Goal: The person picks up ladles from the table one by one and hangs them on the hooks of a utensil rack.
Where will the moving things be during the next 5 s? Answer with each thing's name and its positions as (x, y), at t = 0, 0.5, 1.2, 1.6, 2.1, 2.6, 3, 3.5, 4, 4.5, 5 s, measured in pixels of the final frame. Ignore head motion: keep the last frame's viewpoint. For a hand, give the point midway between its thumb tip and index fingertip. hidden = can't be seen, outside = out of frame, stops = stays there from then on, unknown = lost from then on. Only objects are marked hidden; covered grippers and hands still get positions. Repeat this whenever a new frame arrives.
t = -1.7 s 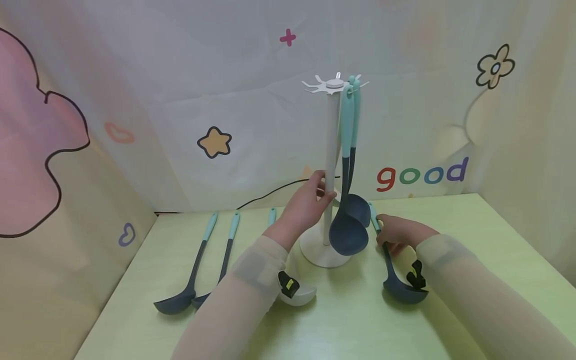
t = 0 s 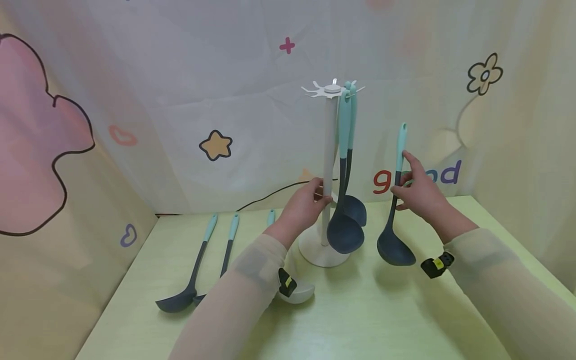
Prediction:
dark ladle with mint handle: (395, 200) (392, 181) (366, 183) (350, 189) (349, 191) (349, 190) (343, 188) (340, 182) stops
left hand: (330, 192) (330, 192) (331, 193) (332, 193) (332, 194) (332, 193) (332, 193) (331, 193) (331, 193) (329, 198) (305, 201)
right hand: (391, 170) (392, 150) (361, 157) (345, 167) (344, 167) (343, 166) (339, 165) (336, 166) (338, 177) (353, 198) (384, 212)

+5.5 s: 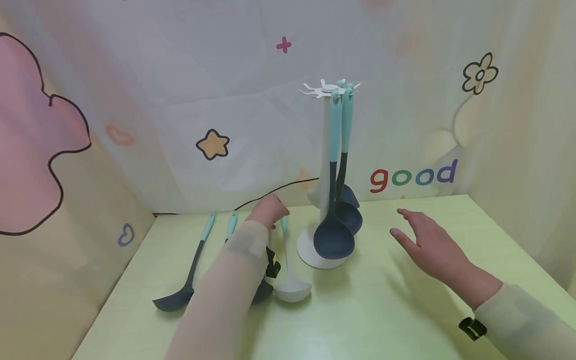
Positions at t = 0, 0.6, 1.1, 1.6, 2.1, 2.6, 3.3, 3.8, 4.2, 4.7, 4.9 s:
white ladle with mint handle: (289, 258) (289, 258) (287, 257) (288, 258) (289, 254) (291, 244) (292, 225) (285, 205) (283, 193) (289, 184) (291, 183)
left hand: (287, 210) (286, 217) (291, 227) (287, 220) (286, 217) (291, 209) (291, 191) (287, 179) (290, 170) (298, 163) (299, 161)
right hand: (390, 219) (393, 227) (394, 229) stops

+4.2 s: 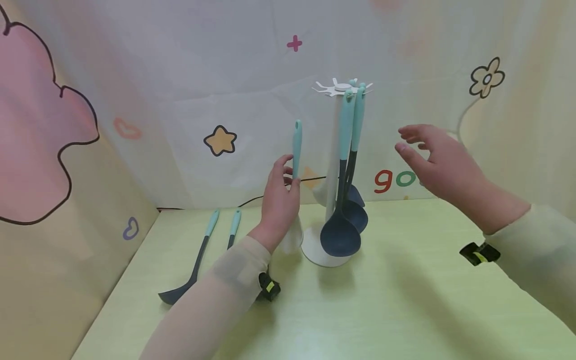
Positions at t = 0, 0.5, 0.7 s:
white ladle with mint handle: (295, 189) (304, 180) (306, 179)
left hand: (297, 168) (307, 161) (308, 159)
right hand: (392, 142) (370, 80) (354, 76)

